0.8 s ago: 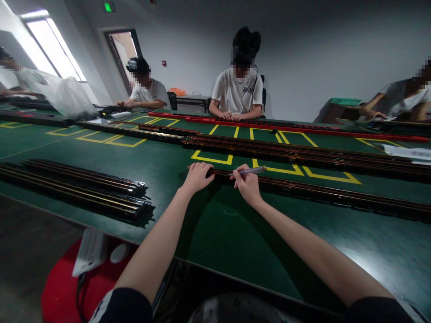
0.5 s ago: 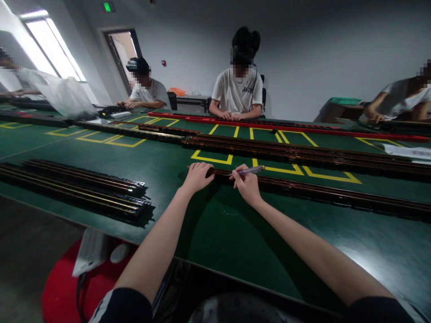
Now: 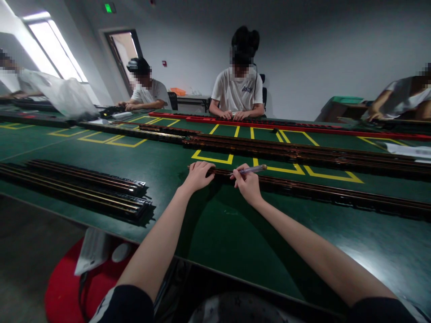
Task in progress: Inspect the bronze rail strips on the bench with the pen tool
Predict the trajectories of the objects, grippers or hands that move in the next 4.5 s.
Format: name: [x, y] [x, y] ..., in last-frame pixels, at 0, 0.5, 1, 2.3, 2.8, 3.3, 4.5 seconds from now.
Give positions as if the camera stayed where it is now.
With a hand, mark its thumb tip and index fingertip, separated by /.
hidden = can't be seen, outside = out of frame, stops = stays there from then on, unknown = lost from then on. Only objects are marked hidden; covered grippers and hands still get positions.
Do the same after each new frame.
bundle of long bronze rail strips: [325, 193] [323, 192] [320, 192] [320, 193] [318, 193] [317, 192] [314, 193]
left hand: [212, 174]/[215, 168] [212, 174]/[219, 170] [208, 174]/[217, 170] [222, 176]/[225, 170] stops

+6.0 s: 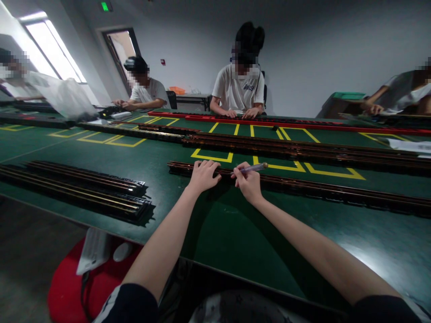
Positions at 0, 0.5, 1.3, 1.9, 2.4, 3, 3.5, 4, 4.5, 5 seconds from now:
grey pen tool: [251, 169] [252, 169] [253, 168] [255, 168] [254, 167] [254, 168] [254, 168] [255, 167] [259, 167] [261, 168]
right hand: [233, 168]/[235, 174] [235, 167]/[237, 173] [235, 167]/[237, 173] [237, 167]/[239, 173] [237, 167]/[239, 173] [236, 167]/[237, 172] [236, 166]/[238, 173] [238, 166]/[239, 173] [240, 168]/[242, 173] [242, 169]/[244, 173]

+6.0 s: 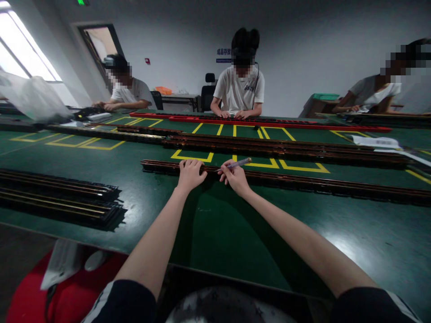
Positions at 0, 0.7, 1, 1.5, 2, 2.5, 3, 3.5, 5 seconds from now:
grey pen tool: [236, 164] [240, 166] [239, 166] [239, 166] [239, 166] [243, 166] [249, 167] [252, 167] [254, 168]
left hand: [205, 171]/[204, 167] [203, 171]/[210, 166] [203, 172]/[210, 167] [203, 171]/[210, 167] [204, 172]/[214, 165] [208, 174]/[216, 165] [217, 169]/[217, 169] [218, 165]/[217, 167] [220, 166]/[219, 170]
right hand: [220, 164]/[222, 169] [223, 165]/[225, 170] [222, 166]/[224, 171] [223, 166]/[225, 171] [223, 166]/[225, 172] [228, 164]/[230, 171] [232, 166]/[234, 172] [235, 167]/[236, 172] [240, 166]/[241, 172]

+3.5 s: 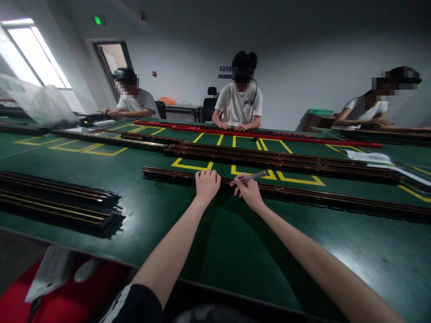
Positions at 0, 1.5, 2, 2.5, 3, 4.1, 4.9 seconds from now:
grey pen tool: [249, 178] [252, 179] [252, 179] [252, 178] [254, 178] [257, 176] [262, 177]
left hand: [217, 174]/[216, 176] [219, 175]/[218, 179] [218, 175]/[217, 178] [218, 175]/[218, 179] [218, 175]/[217, 179] [220, 176]/[220, 179] [224, 177]/[224, 180]
right hand: [233, 177]/[235, 182] [238, 176]/[239, 182] [237, 177]/[238, 182] [236, 177]/[238, 181] [236, 179]/[238, 183] [242, 175]/[242, 180] [248, 173]/[247, 181]

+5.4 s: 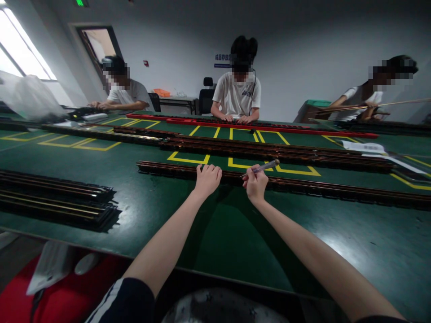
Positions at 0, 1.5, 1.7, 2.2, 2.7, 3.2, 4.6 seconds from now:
right hand: [248, 164]/[247, 173] [246, 166]/[245, 173] [248, 166]/[247, 174] [251, 166]/[249, 174] [249, 166]/[248, 174] [248, 166]/[247, 174] [238, 169]/[238, 176]

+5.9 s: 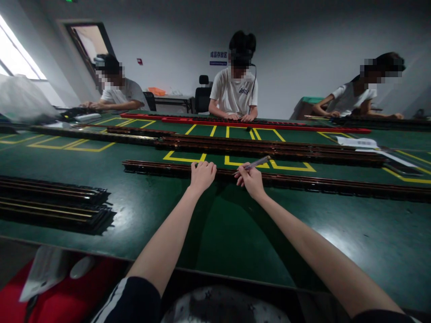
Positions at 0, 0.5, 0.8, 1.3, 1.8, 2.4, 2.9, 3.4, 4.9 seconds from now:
grey pen tool: [253, 165] [256, 164] [258, 164] [256, 165] [259, 169] [258, 169] [263, 168] stops
left hand: [215, 165]/[215, 171] [212, 165]/[212, 170] [212, 165]/[212, 170] [213, 167]/[214, 170] [213, 167]/[213, 169] [225, 167]/[223, 172] stops
right hand: [238, 165]/[238, 172] [241, 164]/[241, 171] [244, 163]/[243, 171] [242, 165]/[242, 173] [244, 169]/[241, 173] [244, 167]/[242, 173] [248, 167]/[246, 173] [249, 167]/[248, 174] [246, 169]/[245, 175]

